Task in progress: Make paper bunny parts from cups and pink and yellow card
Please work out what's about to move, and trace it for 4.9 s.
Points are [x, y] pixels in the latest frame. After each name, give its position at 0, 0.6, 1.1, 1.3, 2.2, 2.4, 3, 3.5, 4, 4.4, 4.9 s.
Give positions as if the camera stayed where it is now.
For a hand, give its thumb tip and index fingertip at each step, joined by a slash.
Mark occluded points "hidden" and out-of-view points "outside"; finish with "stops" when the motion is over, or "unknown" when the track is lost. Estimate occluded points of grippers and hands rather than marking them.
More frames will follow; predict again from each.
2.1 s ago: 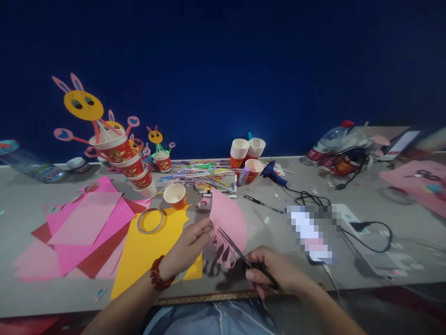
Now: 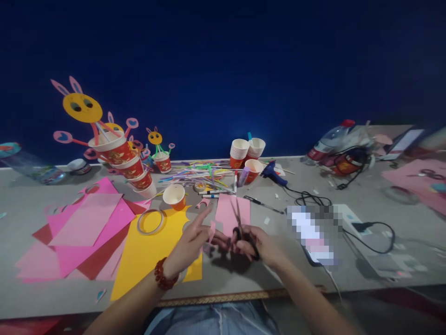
black-handled scissors: [240, 230] [237, 220] [245, 221] [245, 222] [232, 236] [231, 245] stops
small pink card ear piece: [212, 233] [218, 238] [215, 226] [215, 227] [209, 216] [209, 215] [208, 215] stops
left hand: [225, 228]/[222, 207] [226, 229]/[231, 211] [231, 229]/[231, 227] [230, 226]/[229, 229] [223, 221]/[225, 223] [222, 219]/[226, 220] [225, 218]/[226, 222] [224, 218]/[226, 222] [224, 219]/[225, 222] stops
right hand: [243, 243]/[246, 245] [234, 234]/[240, 234] [235, 224]/[238, 231] [234, 224]/[238, 231] [235, 242]/[237, 250] [235, 257]/[237, 263] [230, 260]/[241, 264] stops

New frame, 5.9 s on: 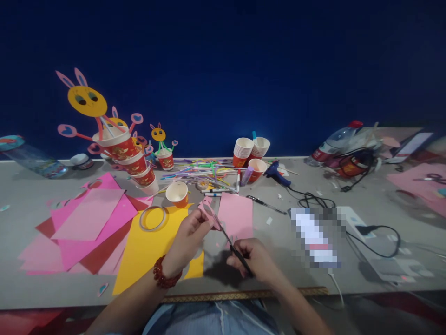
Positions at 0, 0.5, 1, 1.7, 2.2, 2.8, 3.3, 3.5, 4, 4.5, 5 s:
black-handled scissors: [233, 248] [234, 248] [234, 249] [235, 250] [236, 252] [236, 249] [239, 252] [262, 249] [238, 231] [233, 231] [260, 217]
small pink card ear piece: [210, 215] [209, 216] [211, 218] [213, 223] [213, 225] [214, 224] [212, 221] [212, 219] [226, 223] [225, 228] [230, 228]
left hand: [226, 219]/[225, 225] [226, 220]/[225, 226] [226, 225]/[226, 230] [229, 227]/[225, 232] [230, 228]/[227, 233] [230, 228]/[228, 234] [229, 225]/[227, 230] [229, 226]/[228, 231] [232, 236]/[236, 237] [234, 240]/[235, 242] [236, 236]/[233, 229]
right hand: [233, 261]/[251, 265] [235, 261]/[254, 266] [235, 265]/[257, 267] [237, 268]/[258, 268] [237, 267]/[258, 269] [237, 263]/[259, 267] [247, 274]/[257, 274] [261, 271]/[264, 262] [241, 238]/[239, 228] [247, 241]/[242, 234] [246, 220]/[255, 220]

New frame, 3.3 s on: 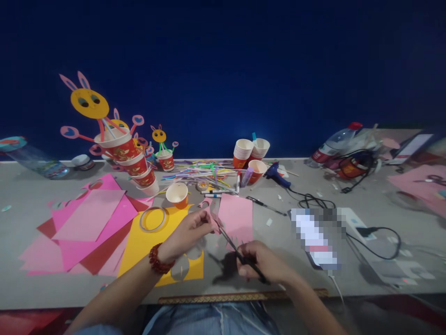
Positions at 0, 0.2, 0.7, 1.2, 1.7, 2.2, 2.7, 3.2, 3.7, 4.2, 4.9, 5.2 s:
black-handled scissors: [239, 253] [262, 250] [238, 233] [233, 232] [260, 218] [257, 224] [250, 245] [238, 258] [236, 254] [236, 252] [237, 251] [242, 254]
small pink card ear piece: [213, 221] [213, 220] [226, 224] [226, 229] [230, 229] [229, 230] [215, 220] [216, 223] [220, 228] stops
left hand: [229, 225]/[227, 231] [229, 227]/[228, 231] [232, 237]/[236, 238] [234, 241]/[235, 243] [236, 237]/[234, 230] [237, 234]/[235, 233] [225, 219]/[221, 227] [226, 221]/[222, 229] [231, 226]/[227, 234] [231, 226]/[227, 234] [232, 225]/[228, 233] [235, 228]/[228, 234]
right hand: [247, 275]/[257, 275] [261, 272]/[264, 263] [241, 239]/[239, 229] [247, 242]/[242, 235] [247, 221]/[255, 221] [242, 227]/[250, 226] [246, 256]/[248, 254] [240, 272]/[251, 280] [237, 266]/[247, 274] [236, 264]/[246, 271] [235, 263]/[248, 270] [242, 269]/[256, 275]

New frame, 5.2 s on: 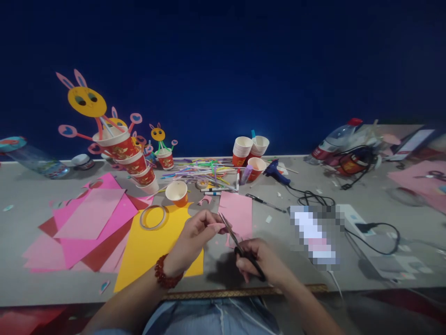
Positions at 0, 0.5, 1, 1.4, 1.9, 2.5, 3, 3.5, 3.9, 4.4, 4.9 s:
black-handled scissors: [241, 250] [247, 255] [247, 256] [247, 255] [247, 254] [247, 253] [246, 252] [248, 237] [242, 237] [250, 225] [249, 228]
small pink card ear piece: [219, 227] [221, 232] [222, 233] [221, 231] [221, 230] [221, 230] [220, 230] [215, 218] [212, 222] [213, 228] [212, 229]
left hand: [233, 225]/[227, 231] [237, 231]/[225, 235] [238, 231]/[225, 235] [236, 230]/[226, 234] [237, 229]/[224, 232] [235, 230]/[223, 232] [236, 231]/[223, 231] [230, 220]/[221, 222] [228, 222]/[224, 226] [229, 228]/[225, 231] [228, 229]/[223, 233]
right hand: [241, 265]/[255, 270] [249, 275]/[268, 273] [251, 277]/[270, 272] [250, 274]/[268, 272] [249, 274]/[268, 272] [250, 274]/[271, 267] [248, 271]/[271, 264] [250, 245]/[261, 249] [253, 243]/[259, 244] [266, 233]/[271, 230] [262, 233]/[267, 233]

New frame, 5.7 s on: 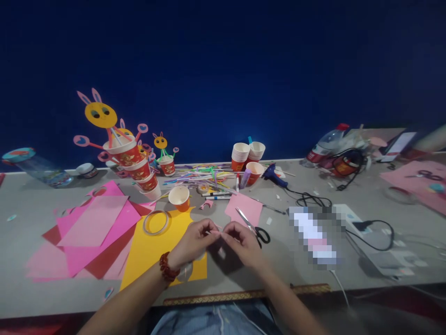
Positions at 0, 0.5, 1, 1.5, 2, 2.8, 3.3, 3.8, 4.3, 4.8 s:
white marker with blue tip: [218, 198] [218, 198] [218, 198] [218, 198] [218, 198] [218, 198] [238, 223] [293, 218] [229, 228] [230, 227]
left hand: [232, 233]/[226, 236] [229, 230]/[226, 237] [229, 235]/[226, 241] [225, 231]/[222, 234] [220, 228]/[220, 229] [208, 223]/[214, 213] [225, 231]/[225, 229] [204, 242]/[209, 250] [211, 237]/[220, 235] [210, 245]/[223, 240]
right hand: [232, 234]/[235, 239] [231, 236]/[236, 245] [247, 248]/[244, 251] [235, 249]/[228, 243] [236, 250]/[229, 242] [233, 192]/[231, 191] [238, 218]/[243, 222] [278, 209]/[284, 223] [229, 229]/[233, 231] [230, 229]/[234, 235]

